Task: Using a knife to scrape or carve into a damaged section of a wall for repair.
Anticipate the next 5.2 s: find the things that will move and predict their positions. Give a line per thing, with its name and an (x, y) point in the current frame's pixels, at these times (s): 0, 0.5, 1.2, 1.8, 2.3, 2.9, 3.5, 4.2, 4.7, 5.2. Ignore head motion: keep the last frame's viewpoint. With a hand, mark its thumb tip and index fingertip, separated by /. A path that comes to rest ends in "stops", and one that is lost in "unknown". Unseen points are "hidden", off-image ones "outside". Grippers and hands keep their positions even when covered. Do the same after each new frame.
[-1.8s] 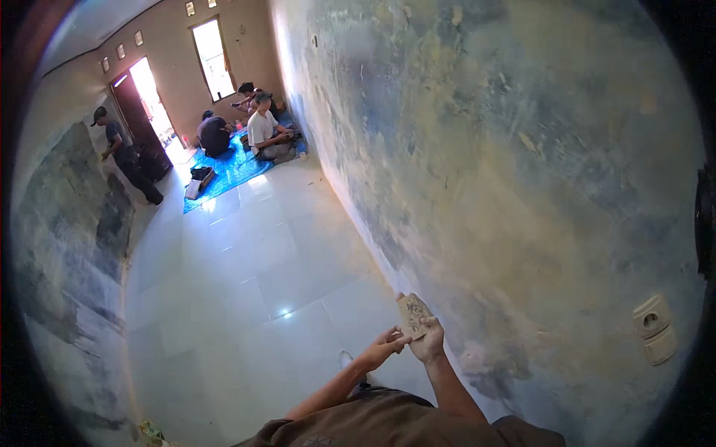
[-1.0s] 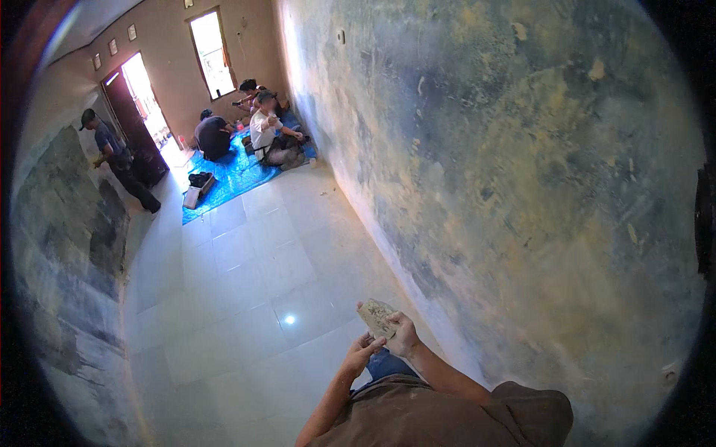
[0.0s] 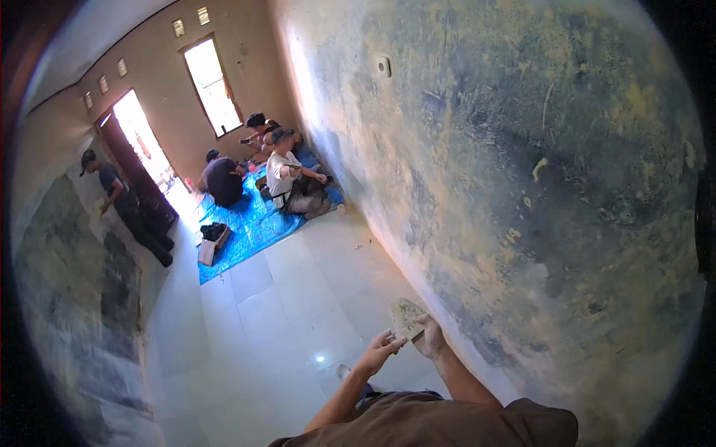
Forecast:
black folding knife: hidden hidden (298, 179) (299, 185) (294, 186) (295, 197) (304, 202) (320, 197) (302, 179) (298, 176)
rolled beige sandpaper: (408, 318) (328, 275) (266, 235) (252, 202) (255, 196) (289, 196) (301, 229) (315, 227) (307, 220) (302, 222)
left hand: (404, 338)/(405, 335) (320, 288)/(326, 286) (268, 238)/(270, 238) (253, 204)/(254, 204) (254, 198)/(256, 199) (285, 199)/(288, 197) (307, 219)/(305, 225) (313, 214)/(312, 220) (303, 205)/(304, 213) (302, 204)/(301, 215)
right hand: (419, 317)/(404, 305) (338, 276)/(329, 272) (313, 220)/(318, 219) (303, 196)/(310, 203) (301, 199)/(302, 200) (312, 218)/(316, 221) (325, 228)/(325, 232) (333, 215)/(336, 217) (322, 206)/(323, 209) (319, 203)/(320, 205)

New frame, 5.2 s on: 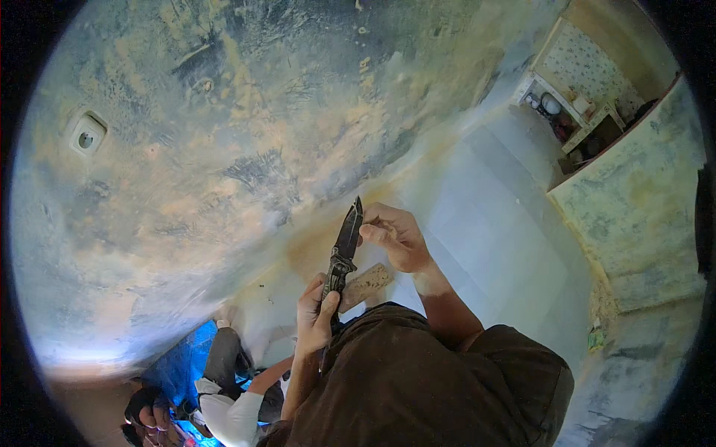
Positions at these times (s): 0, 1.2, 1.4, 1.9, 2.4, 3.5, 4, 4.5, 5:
black folding knife: (342, 255) (365, 245) (368, 243) (364, 237) (354, 228) (360, 197) (344, 207) (343, 206) (365, 194)
rolled beige sandpaper: (366, 285) (372, 317) (374, 316) (371, 312) (372, 291) (365, 278) (319, 269) (321, 271) (328, 264)
left hand: (335, 290)/(342, 298) (328, 270)/(338, 303) (332, 271)/(341, 302) (334, 264)/(341, 296) (334, 252)/(343, 285) (336, 264)/(351, 281) (296, 265)/(308, 272) (299, 267)/(312, 273) (306, 259)/(319, 265)
right hand: (365, 228)/(359, 234) (382, 191)/(371, 208) (386, 185)/(374, 209) (379, 180)/(372, 195) (367, 192)/(359, 198) (363, 225)/(362, 220) (358, 231)/(363, 221) (360, 231)/(361, 216) (378, 220)/(380, 201)

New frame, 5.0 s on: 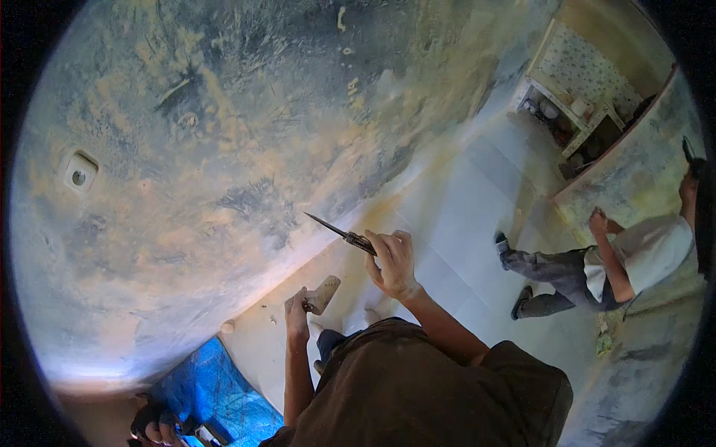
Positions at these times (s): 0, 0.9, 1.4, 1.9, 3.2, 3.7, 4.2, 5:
black folding knife: (347, 236) (408, 208) (359, 200) (314, 169) (247, 145) (259, 114) (213, 57) (187, 19)
rolled beige sandpaper: (322, 294) (314, 269) (315, 254) (305, 250) hidden (268, 250) stops
left hand: (301, 288)/(314, 294) (309, 277)/(310, 270) (308, 270)/(305, 260) (295, 257)/(296, 250) (219, 194)/(217, 191) (178, 155)/(165, 142) unknown
right hand: (368, 253)/(368, 235) (404, 228)/(399, 218) (363, 211)/(355, 211) (318, 181)/(314, 183) (249, 156)/(253, 153) (256, 136)/(268, 124) (208, 81)/(226, 70) (182, 40)/(198, 35)

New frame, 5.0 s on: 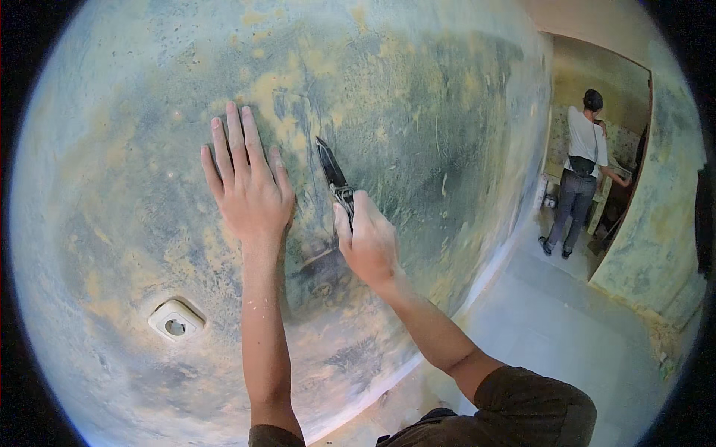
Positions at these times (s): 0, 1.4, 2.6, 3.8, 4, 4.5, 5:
black folding knife: (338, 184) (352, 173) (353, 161) (351, 164) (356, 173) (353, 168) (349, 167)
left hand: (270, 148)/(248, 110) (324, 163)/(258, 111) (327, 154)/(259, 106) unknown
right hand: (337, 209)/(353, 207) (360, 190)/(375, 179) (362, 179)/(377, 167) (361, 184)/(376, 171) (363, 190)/(378, 180) (360, 185)/(375, 175) (359, 183)/(374, 173)

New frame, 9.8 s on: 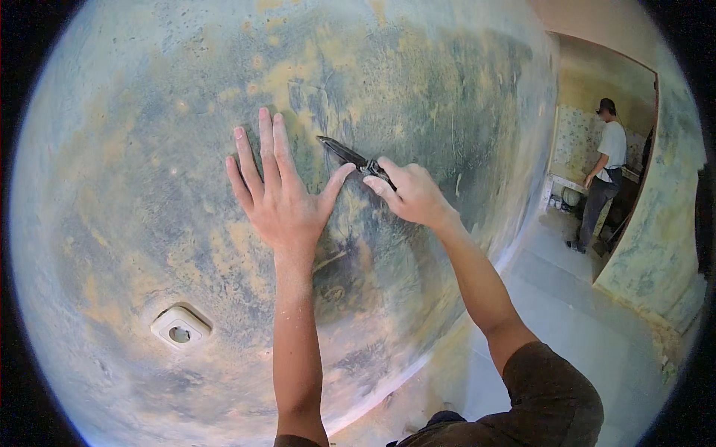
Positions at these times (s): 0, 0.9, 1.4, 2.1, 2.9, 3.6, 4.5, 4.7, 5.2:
black folding knife: (361, 163) (359, 149) (371, 127) (421, 429) outside outside outside outside outside
right hand: (367, 182)/(381, 172) (368, 173)/(384, 164) (381, 146)/(389, 133) (426, 432)/(433, 434) outside outside outside outside outside

